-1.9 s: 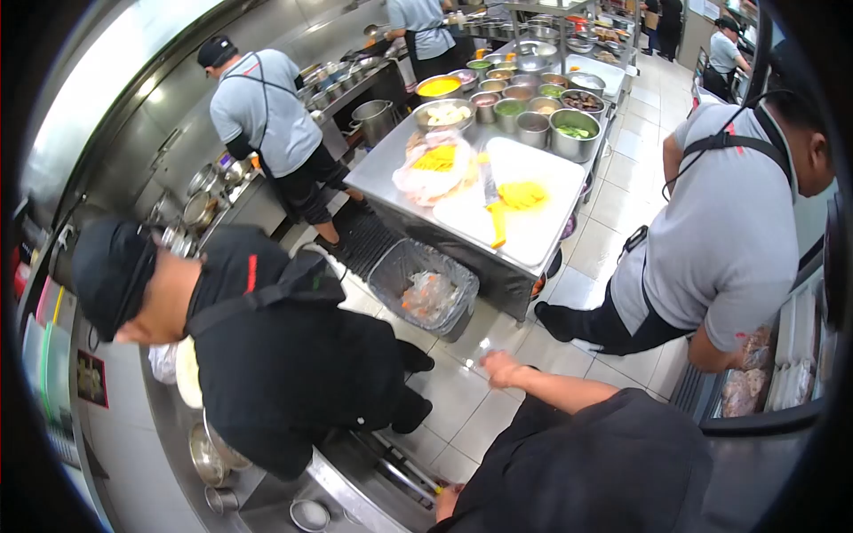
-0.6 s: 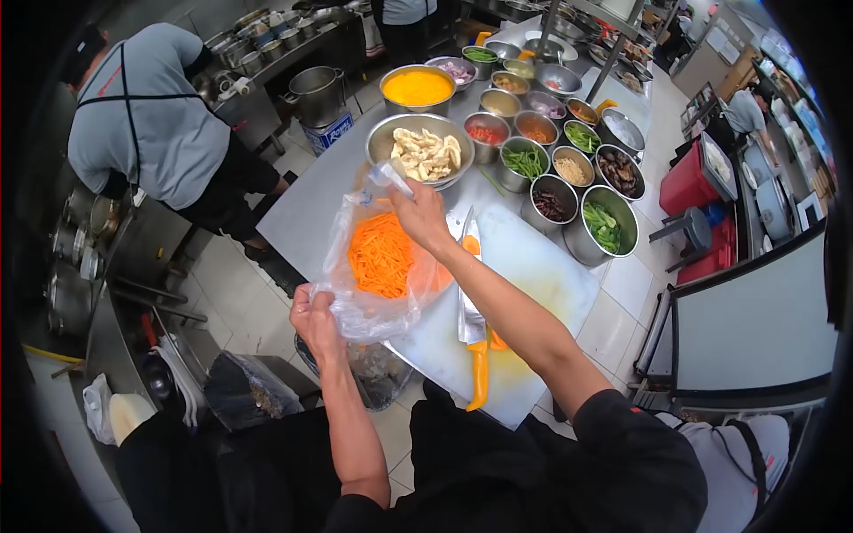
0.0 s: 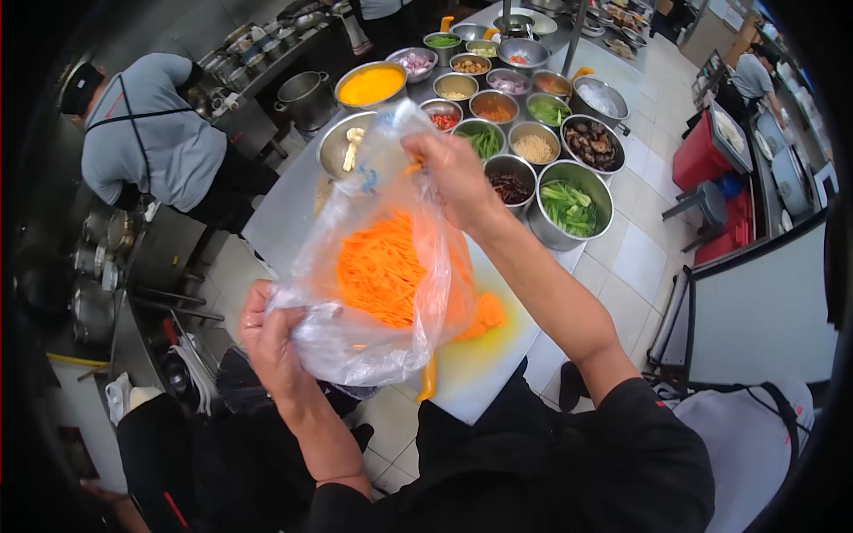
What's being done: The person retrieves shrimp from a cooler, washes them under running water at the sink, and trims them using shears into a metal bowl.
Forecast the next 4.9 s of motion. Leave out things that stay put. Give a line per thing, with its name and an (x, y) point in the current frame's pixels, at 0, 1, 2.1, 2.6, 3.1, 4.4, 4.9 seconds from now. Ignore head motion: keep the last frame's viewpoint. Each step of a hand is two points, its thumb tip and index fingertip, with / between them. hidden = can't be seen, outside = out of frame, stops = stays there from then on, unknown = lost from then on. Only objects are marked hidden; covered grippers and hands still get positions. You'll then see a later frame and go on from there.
clear plastic bag of shredded carrots: (384, 266) (484, 264) stops
round metal colander: (346, 147) (366, 151) (594, 70) (621, 48) (619, 59) hidden hidden
pile of pale battered food pieces: (353, 148) (361, 160) (585, 90) (614, 64) (613, 72) hidden hidden
left hand: (294, 311)/(283, 301) (333, 178)/(337, 180) (580, 97)/(567, 94) (636, 71)/(614, 69) (641, 86)/(626, 90) unknown
right hand: (412, 140)/(410, 158) (674, 239)/(670, 253) outside outside outside unknown

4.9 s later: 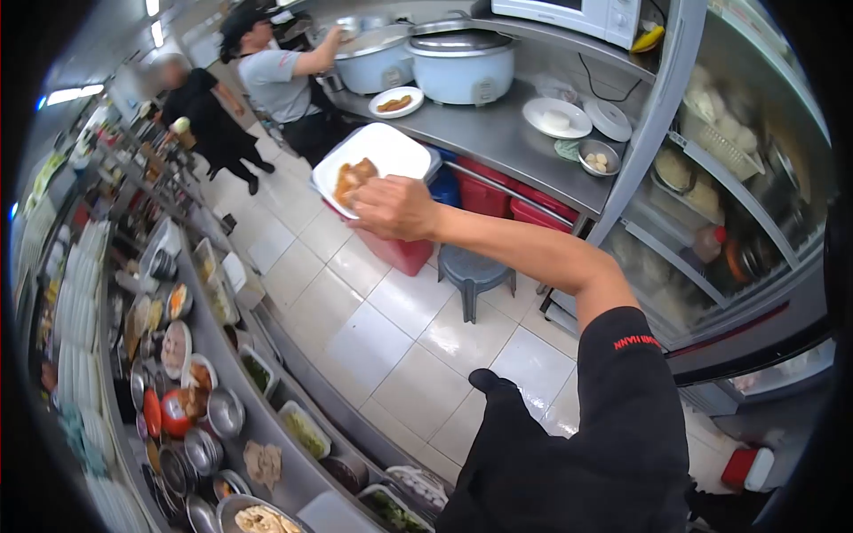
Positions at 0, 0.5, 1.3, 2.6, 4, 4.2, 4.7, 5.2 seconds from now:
pile of pale battered food pieces: hidden hidden outside outside outside outside outside (333, 523)
white rounded-square serving bowl: (100, 484) (100, 484) (100, 484) (142, 515) outside outside outside (334, 522)

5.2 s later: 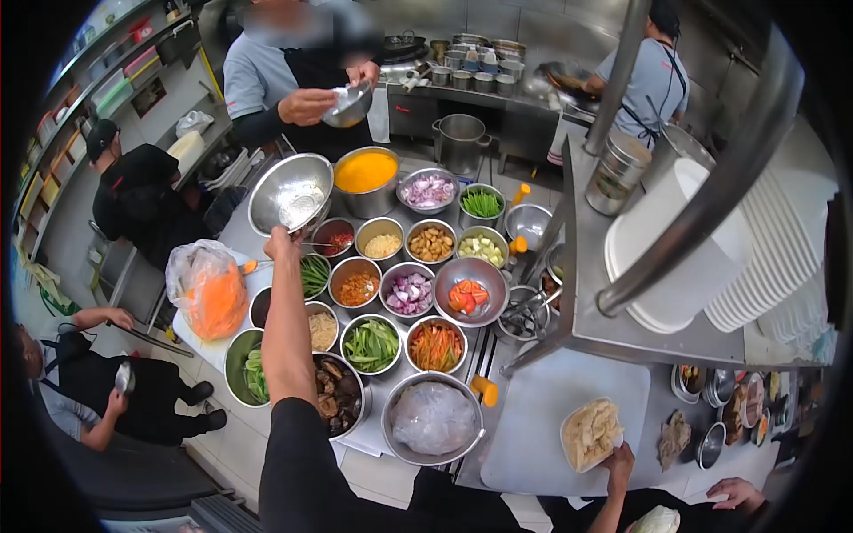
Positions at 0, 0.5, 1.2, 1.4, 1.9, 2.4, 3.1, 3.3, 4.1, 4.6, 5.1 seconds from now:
round metal colander: (291, 195) (292, 212) (285, 213) stops
pile of pale battered food pieces: (590, 433) (594, 438) (585, 444) (575, 459) (562, 469) (546, 471) (447, 473) (405, 465) (362, 432) (549, 470) (527, 469)
white rounded-square serving bowl: (590, 436) (594, 441) (586, 446) (573, 460) (561, 471) (546, 473) (444, 475) (403, 468) (356, 431) (548, 472) (526, 471)
small foil-wrapped piece: hidden hidden (306, 234) (306, 234) (317, 271) (277, 348) (200, 435) (163, 391) (129, 348) (148, 347) (150, 336)
left hand: (284, 224)/(285, 222) (286, 214)/(293, 219) (311, 410)/(316, 403) (287, 322)/(308, 313) (298, 263)/(323, 256) (260, 343)/(276, 332) (189, 431)/(198, 419) (154, 394)/(159, 382) (122, 348)/(130, 338) (139, 346)/(146, 342) (154, 335)/(156, 334)
right hand: (616, 446)/(614, 434) (607, 458)/(601, 449) (585, 474)/(578, 467) (577, 489)/(570, 481) (565, 505)/(561, 495) (557, 505)/(551, 494) (473, 508)/(462, 497) (427, 501)/(420, 485) (371, 476)/(372, 462) (537, 494)/(535, 486) (406, 441)/(441, 446)

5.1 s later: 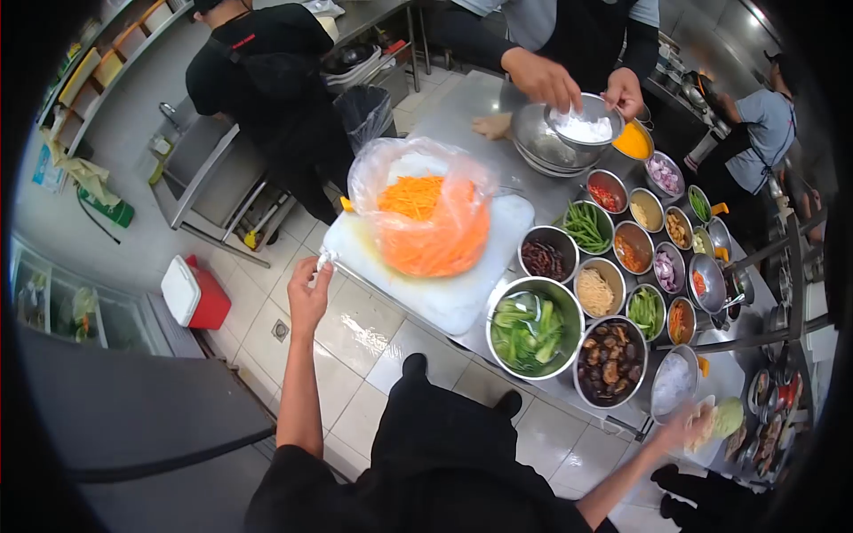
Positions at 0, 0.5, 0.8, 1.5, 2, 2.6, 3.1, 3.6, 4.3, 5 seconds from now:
clear plastic bag of shredded carrots: (424, 207) (419, 199) (425, 213) (454, 250) (382, 435) (426, 403) (450, 329) (442, 320) stops
small foil-wrapped piece: (323, 264) (303, 259) (303, 267) (262, 325) (286, 390) (313, 386) (340, 378) (343, 371) (307, 367) (312, 361)
left hand: (328, 261)/(325, 259) (309, 263)/(307, 257) (306, 270)/(305, 265) (264, 326)/(269, 319) (287, 392)/(291, 388) (314, 390)/(317, 388) (340, 381)/(342, 381) (343, 377)/(345, 374) (308, 369)/(311, 368) (316, 363)/(318, 363)
right hand: (691, 396)/(708, 398) (363, 235)/(395, 178) (417, 185)/(425, 179) (493, 262)/(483, 249) (385, 430)/(408, 435) (453, 397)/(449, 398) (485, 324)/(476, 317) (455, 345)/(464, 343) (393, 240)/(416, 201) (393, 230)/(410, 207)

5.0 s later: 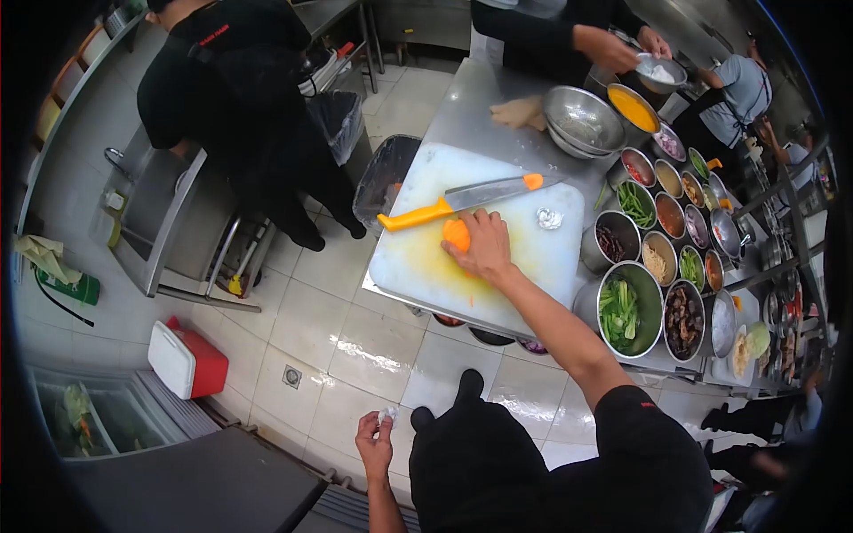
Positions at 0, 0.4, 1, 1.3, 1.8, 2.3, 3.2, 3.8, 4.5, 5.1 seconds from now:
small foil-wrapped piece: (386, 417) (375, 415) (352, 427) (367, 420) (369, 428) (365, 419) (446, 264) (499, 232) (484, 235) (425, 220)
stack of carrot slices: (458, 235) (466, 236) (446, 381) (473, 376) (460, 315) (446, 308) hidden hidden hidden hidden
large knife with yellow handle: (460, 200) (460, 200) (460, 200) (460, 200) (460, 200) (460, 200) (460, 200) (481, 197) (400, 189) (384, 237)
left hand: (388, 417)/(388, 415) (374, 416)/(374, 415) (351, 427)/(353, 425) (366, 422)/(366, 419) (367, 429)/(369, 428) (363, 419)/(366, 419) (443, 279)/(440, 261) (444, 222)/(444, 199) (361, 208)/(357, 225) (355, 252)/(347, 281)
right hand: (449, 243)/(464, 214) (457, 236)/(470, 230) (427, 375)/(428, 371) (458, 365)/(465, 369) (447, 314)/(455, 309) (438, 309)/(447, 304) (459, 395)/(464, 383) (513, 257)/(511, 235) (478, 239)/(490, 231) (429, 226)/(434, 215)

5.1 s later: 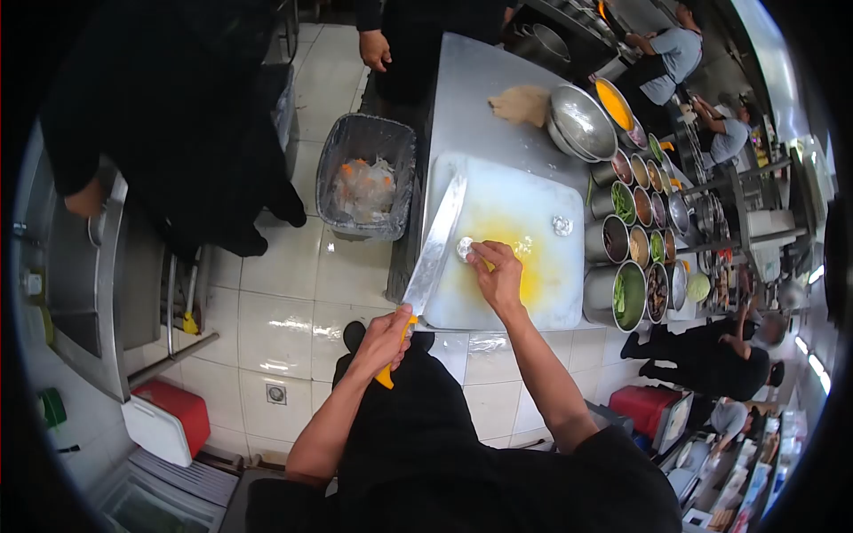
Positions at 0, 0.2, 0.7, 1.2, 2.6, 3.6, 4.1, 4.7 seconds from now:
large knife with yellow handle: (426, 273) (430, 273) (429, 288) (439, 281) (433, 283) (444, 282) (446, 287) (458, 307)
left hand: (409, 303)/(406, 334) (411, 303)/(407, 332) (405, 323)/(399, 353) (424, 317)/(420, 347) (412, 318)/(413, 348) (431, 319)/(428, 340) (434, 329)/(433, 350) (456, 356)/(461, 374)

